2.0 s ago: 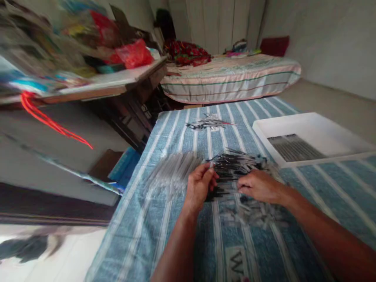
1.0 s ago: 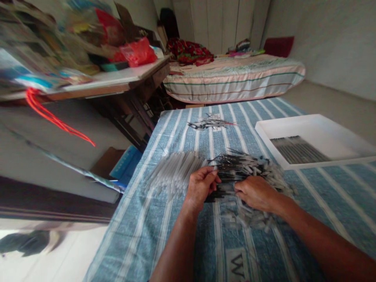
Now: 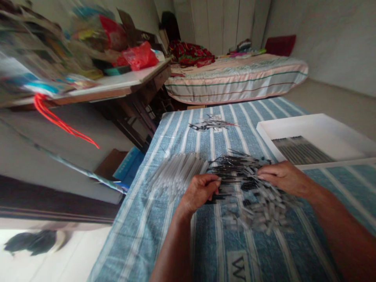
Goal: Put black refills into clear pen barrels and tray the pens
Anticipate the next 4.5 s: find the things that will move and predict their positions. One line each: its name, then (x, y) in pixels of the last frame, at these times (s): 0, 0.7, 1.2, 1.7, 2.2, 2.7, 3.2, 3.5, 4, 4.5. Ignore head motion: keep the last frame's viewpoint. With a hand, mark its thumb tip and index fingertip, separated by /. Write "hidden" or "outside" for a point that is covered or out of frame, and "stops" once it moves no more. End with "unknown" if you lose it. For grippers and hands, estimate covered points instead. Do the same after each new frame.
clear pen barrel: (214, 183) (215, 186) (216, 193) (218, 195) (226, 192) (227, 187) (229, 189) (229, 190) stops
black pen refill: (242, 177) (242, 180) (241, 187) (242, 190) (236, 190) hidden hidden hidden hidden hidden
left hand: (221, 183)/(223, 188) (223, 187)/(226, 190) (226, 197)/(226, 205) (226, 198)/(226, 207) (235, 195)/(238, 198) (232, 189)/(238, 183) (237, 192)/(240, 188) (238, 193)/(239, 196) (239, 194)/(237, 199) (238, 195)/(236, 202)
right hand: (259, 176)/(259, 183) (260, 177)/(260, 182) (260, 181)/(262, 188) (260, 187)/(262, 193) (237, 191)/(240, 193) (244, 204)/(247, 207) (244, 185)/(244, 184) (242, 187)/(241, 186) (239, 190)/(240, 190) (239, 188)/(245, 199)

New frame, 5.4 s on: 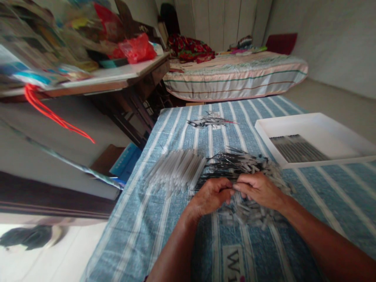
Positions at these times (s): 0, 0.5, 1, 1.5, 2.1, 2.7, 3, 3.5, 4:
clear pen barrel: (228, 188) (229, 188) (229, 187) (231, 187) (218, 179) (208, 174) (209, 174) (213, 176) (213, 174)
left hand: (234, 192)/(232, 199) (235, 193)/(234, 199) (236, 192)/(238, 192) (229, 193)/(230, 198) (224, 177)/(220, 181) (212, 168)/(208, 170) (210, 167)/(209, 169) (214, 168)/(211, 169) (215, 167)/(212, 170)
right hand: (235, 185)/(243, 195) (236, 185)/(243, 194) (234, 180)/(244, 192) (237, 177)/(248, 190) (236, 179)/(241, 187) (230, 205)/(234, 206) (231, 198)/(233, 203) (230, 196)/(233, 199) (229, 187)/(231, 194)

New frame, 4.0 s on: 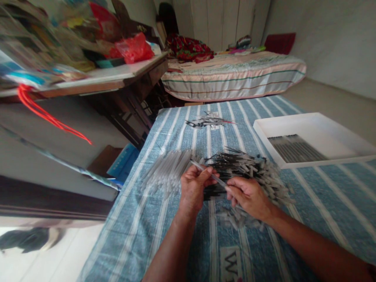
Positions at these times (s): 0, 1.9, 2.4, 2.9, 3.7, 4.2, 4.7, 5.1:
clear pen barrel: hidden hidden hidden hidden hidden (200, 175) (208, 181) (216, 187)
left hand: (213, 168)/(210, 171) (228, 180)/(228, 182) (207, 171)/(208, 171) (201, 170)/(200, 170) (199, 170)/(200, 168) (208, 173)/(212, 169) (215, 182)/(219, 180) (222, 189)/(227, 191)

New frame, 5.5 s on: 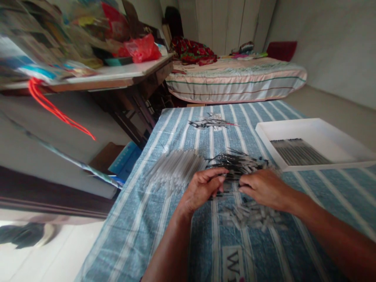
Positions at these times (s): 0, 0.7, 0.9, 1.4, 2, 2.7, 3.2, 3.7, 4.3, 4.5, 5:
clear pen barrel: (221, 179) (227, 183) (229, 183) (229, 184) (229, 184) (230, 185) (231, 188) stops
left hand: (225, 179)/(229, 172) (234, 186)/(237, 182) (235, 186)/(239, 184) (235, 187)/(239, 184) (236, 187)/(239, 185) (237, 188)/(241, 187) (238, 191)/(242, 194) (236, 193)/(239, 201) (235, 192)/(235, 200) stops
right hand: (241, 188)/(246, 190) (242, 180)/(241, 178) (240, 182)/(239, 181) (240, 181)/(239, 180) (247, 178)/(244, 176) (244, 185)/(244, 184) (243, 186)/(242, 186) (240, 189)/(240, 191) (237, 186)/(240, 195) (238, 184)/(240, 192) (238, 186)/(242, 194)

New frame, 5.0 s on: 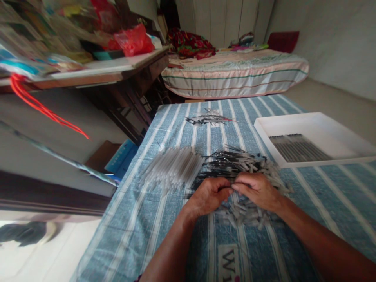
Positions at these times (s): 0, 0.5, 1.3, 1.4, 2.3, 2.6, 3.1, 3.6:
clear pen barrel: (227, 187) (227, 187) (228, 186) (230, 186) (210, 175) (212, 180) (215, 177) (215, 176)
translucent pen cap: hidden hidden hidden hidden hidden (227, 210) (226, 200) (230, 192)
left hand: (231, 191)/(232, 199) (231, 191)/(232, 197) (232, 189)/(234, 195) (232, 190)/(234, 195) (217, 169)/(214, 173) (215, 166)/(211, 171) (218, 168)/(215, 173) (216, 166)/(213, 171)
right hand: (234, 185)/(238, 193) (233, 185)/(237, 193) (234, 184)/(236, 191) (235, 182)/(237, 190) (234, 216)/(239, 220) (229, 214)/(236, 219) (227, 204)/(234, 211) (228, 194)/(233, 203)

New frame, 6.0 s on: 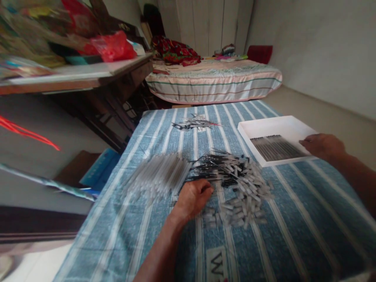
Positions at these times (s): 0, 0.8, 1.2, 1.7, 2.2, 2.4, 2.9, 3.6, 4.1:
clear pen barrel: hidden hidden hidden hidden hidden hidden hidden (207, 173) (214, 179)
left hand: (213, 190)/(212, 195) (188, 179)/(189, 179) (187, 177)/(186, 178) (187, 174)/(189, 175) (196, 173)/(200, 174) (197, 174)/(202, 174) (206, 185)/(211, 188) (208, 179)/(207, 175) (215, 184)/(214, 184)

